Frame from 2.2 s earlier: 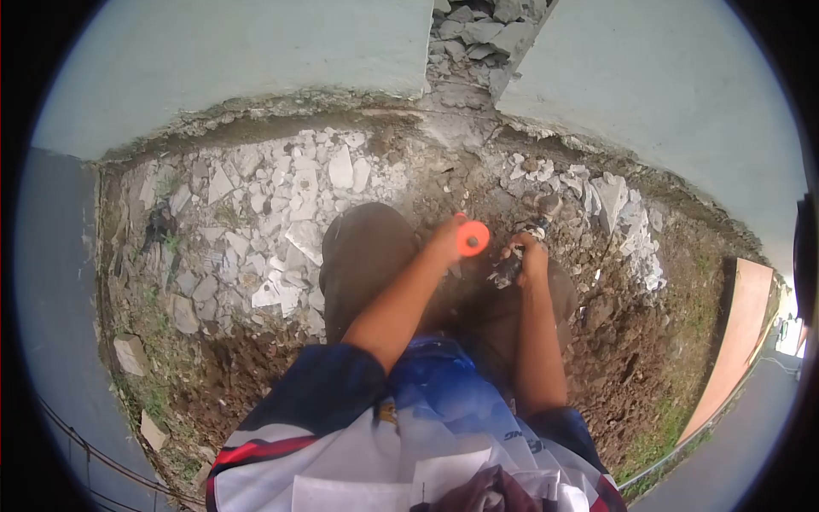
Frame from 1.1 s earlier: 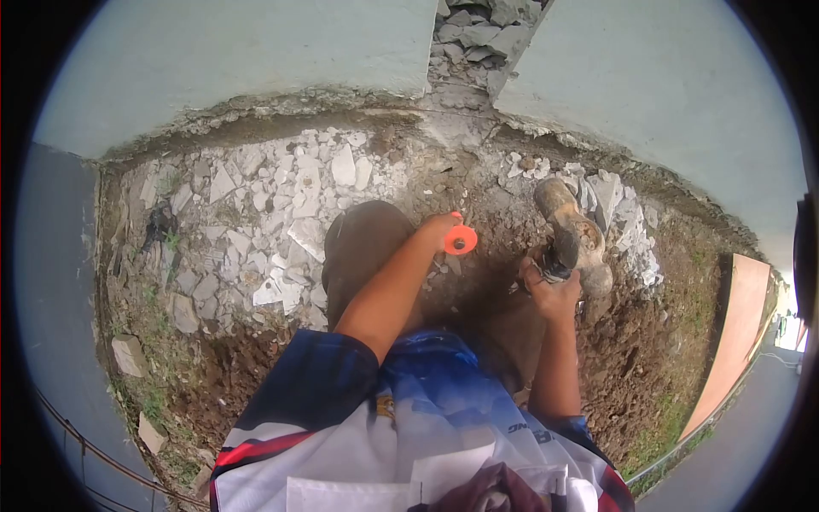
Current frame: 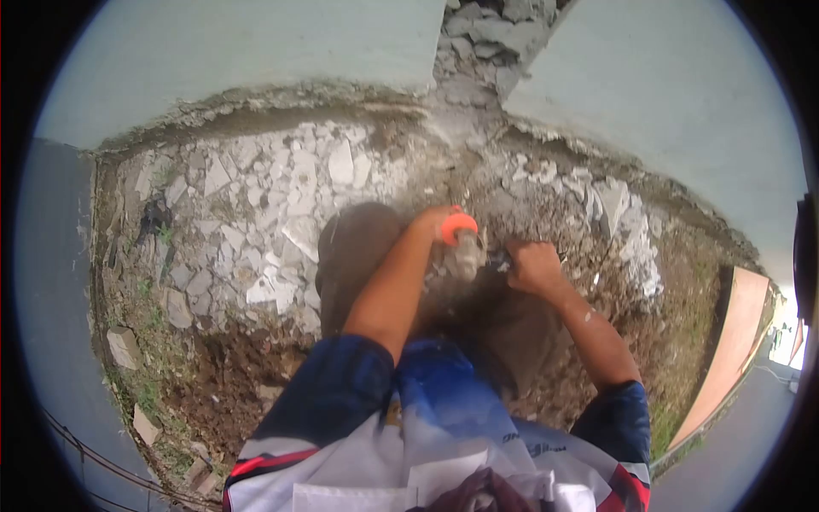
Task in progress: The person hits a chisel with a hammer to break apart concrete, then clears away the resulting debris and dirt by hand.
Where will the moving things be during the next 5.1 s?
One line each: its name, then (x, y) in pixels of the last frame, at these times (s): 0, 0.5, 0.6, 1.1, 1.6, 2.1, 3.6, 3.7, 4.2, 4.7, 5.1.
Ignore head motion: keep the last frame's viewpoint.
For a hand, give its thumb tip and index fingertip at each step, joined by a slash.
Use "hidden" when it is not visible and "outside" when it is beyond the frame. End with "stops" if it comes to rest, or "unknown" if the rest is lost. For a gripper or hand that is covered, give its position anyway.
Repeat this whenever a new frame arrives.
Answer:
chisel with orange hand guard: (457, 227) (462, 246) (461, 245) (461, 251) (433, 217) (433, 219) (431, 213) (430, 209) (408, 177) (413, 180) (417, 180)
hammer with black wrapped handle: (484, 259) (554, 261) (549, 255) (577, 242) (580, 257) stops
left hand: (464, 215)/(468, 211) (467, 225)/(466, 229) (455, 225)/(453, 226) (465, 227)/(468, 230) (435, 196)/(439, 196) (435, 198)/(438, 200) (432, 192)/(436, 193) (431, 187)/(434, 188) (404, 159)/(422, 158) (409, 161)/(426, 160) (412, 160)/(429, 160)
right hand: (516, 275)/(516, 257) (551, 276)/(563, 274) (550, 273)/(561, 270) (569, 265)/(581, 257) (602, 501)/(580, 503) outside/(398, 505) (446, 468)/(392, 448) (466, 422)/(418, 389) (432, 191)/(444, 175) (418, 224)/(427, 210) (417, 230)/(424, 212)

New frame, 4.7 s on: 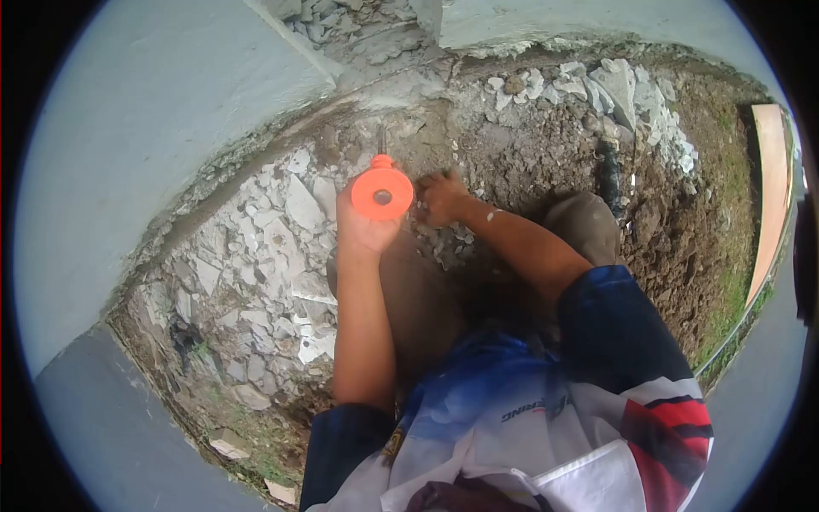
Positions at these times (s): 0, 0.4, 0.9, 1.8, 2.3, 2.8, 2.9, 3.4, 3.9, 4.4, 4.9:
handful of pale concrete fragments: hidden hidden hidden hidden hidden (443, 252) (452, 226) hidden hidden hidden hidden
right hand: (418, 211)/(420, 188) (420, 217)/(419, 191) (425, 229)/(416, 191) (494, 205)/(478, 176) (446, 239)/(476, 209) (432, 236)/(431, 217) (459, 209)/(447, 191) (459, 243)/(484, 249) (432, 250)/(437, 242) (503, 145)/(502, 127) (418, 231)/(423, 206)

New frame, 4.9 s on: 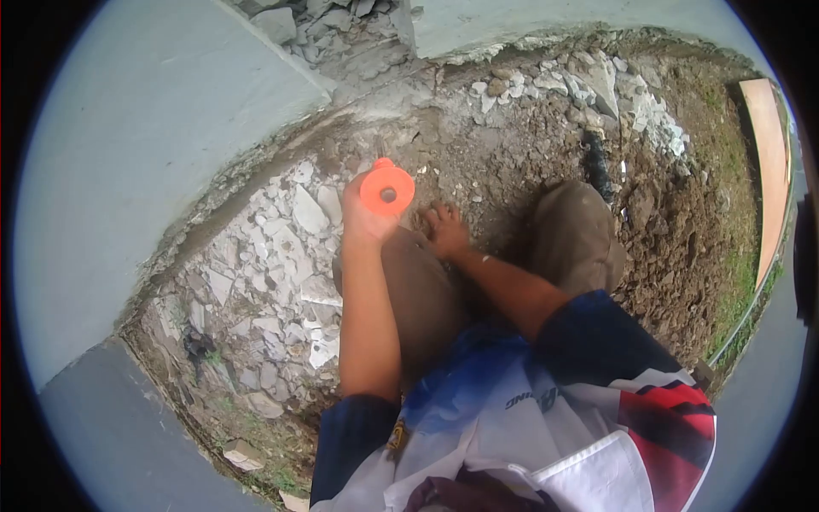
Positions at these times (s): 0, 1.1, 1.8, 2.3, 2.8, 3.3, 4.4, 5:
right hand: (418, 233)/(422, 209) (425, 223)/(417, 206) (417, 248)/(423, 230) (539, 140)/(514, 135) (434, 255)/(460, 243) (588, 118)/(560, 96) (423, 241)/(427, 237) (427, 173)/(423, 162)

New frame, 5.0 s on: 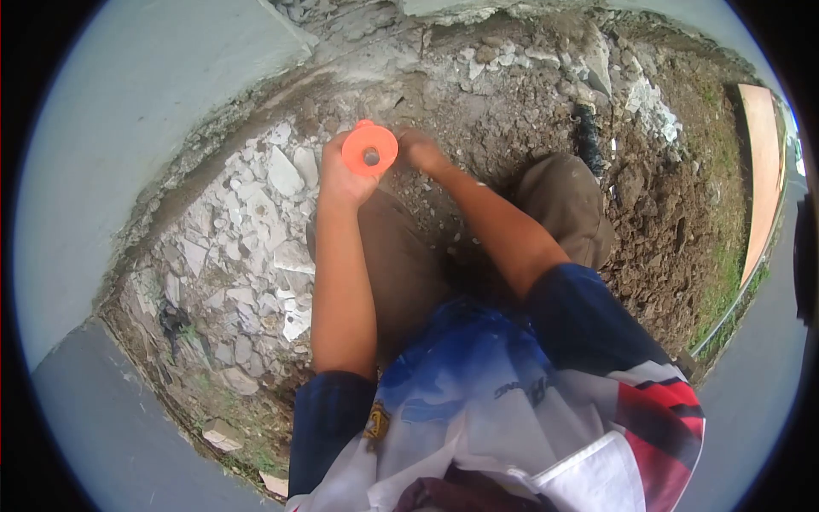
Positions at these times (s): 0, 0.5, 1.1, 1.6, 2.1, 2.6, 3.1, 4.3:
chisel with orange hand guard: (370, 152) (369, 151) (370, 150) (396, 167) (500, 174) (489, 142) (484, 151) (496, 163)
hammer with black wrapped handle: (586, 129) (586, 129) (586, 129) (584, 115) (715, 219) (556, 215) (543, 185) (672, 238)
left hand: (351, 132)/(367, 122) (347, 133)/(365, 124) (349, 134)/(365, 124) (387, 146)/(388, 139) (483, 160)/(498, 150) (460, 135)/(473, 123) (495, 151)/(498, 140) (470, 153)/(488, 143)
right hand: (409, 137)/(405, 126) (428, 212)/(449, 197) (451, 139)/(445, 143) (577, 131)/(590, 118) (691, 224)/(693, 207) (542, 228)/(550, 219) (524, 204)/(529, 200) (616, 225)/(618, 222)

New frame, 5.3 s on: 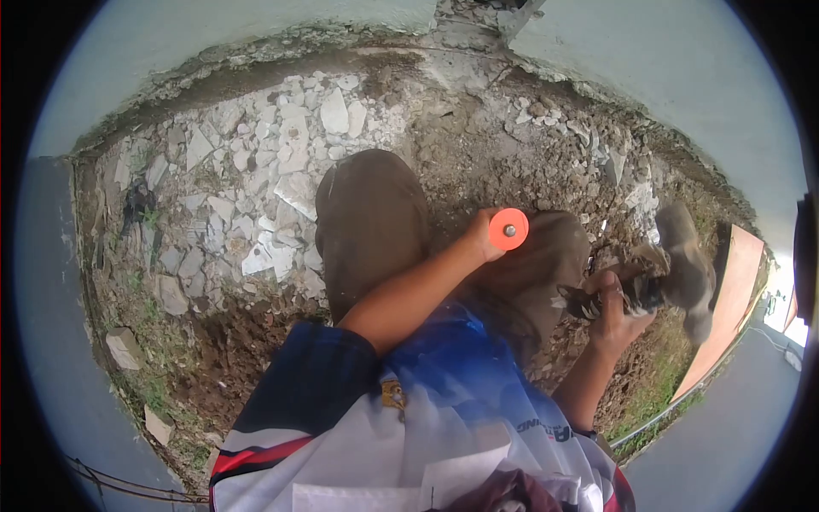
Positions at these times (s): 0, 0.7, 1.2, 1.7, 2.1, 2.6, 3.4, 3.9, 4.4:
chisel with orange hand guard: (508, 229) (511, 193) (522, 163) (531, 156) (523, 160) (515, 181) (529, 157) (523, 158) (504, 163)
hammer with black wrapped handle: (650, 288) (588, 242) (549, 199) (579, 196) (549, 190) (608, 212) (587, 222) (542, 200) (542, 194)
left hand: (503, 210)/(514, 211) (508, 167)/(512, 170) (516, 143)/(530, 146) (523, 136)/(537, 135) (520, 139)/(532, 139) (519, 157)/(517, 158) (530, 138)/(539, 144) (524, 143)/(530, 148) (508, 144)/(517, 150)
right hand: (612, 271)/(622, 270) (553, 257)/(559, 252) (522, 213)/(526, 209) (552, 212)/(556, 213) (532, 207)/(533, 207) (570, 218)/(574, 218) (554, 211)/(561, 210) (519, 221)/(524, 218) (522, 209)/(526, 211)

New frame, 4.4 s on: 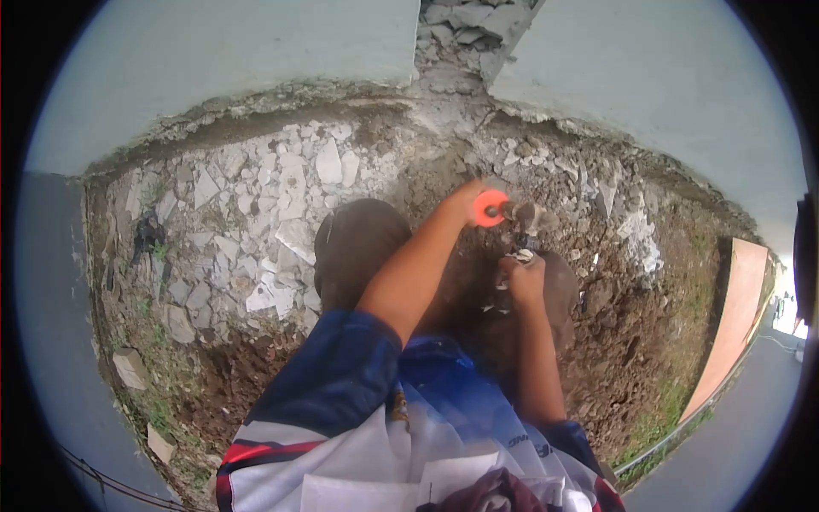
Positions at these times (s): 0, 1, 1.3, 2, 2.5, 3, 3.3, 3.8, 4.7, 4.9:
chisel with orange hand guard: (490, 207) (504, 202) (499, 198) (485, 182) (486, 237) (507, 194) (508, 189) (492, 204) (455, 211) (458, 210)
hammer with black wrapped handle: (523, 238) (519, 245) (619, 302) (510, 226) (557, 249) (671, 275) (556, 224) (540, 226) (488, 246) (524, 238)
left hand: (494, 188)/(502, 194) (501, 177)/(504, 180) (494, 175)/(500, 183) (472, 160)/(483, 162) (483, 217)/(484, 216) (497, 177)/(504, 178) (499, 171)/(506, 175) (485, 188)/(490, 187) (448, 196)/(455, 192) (450, 194)/(457, 190)
right hand: (504, 253)/(508, 255) (502, 264)/(507, 260) (570, 266)/(574, 266) (496, 247)/(500, 241) (527, 260)/(533, 267) (628, 245)/(641, 241) (531, 241)/(535, 236) (515, 244)/(516, 245) (476, 263)/(481, 249) (496, 258)/(499, 258)

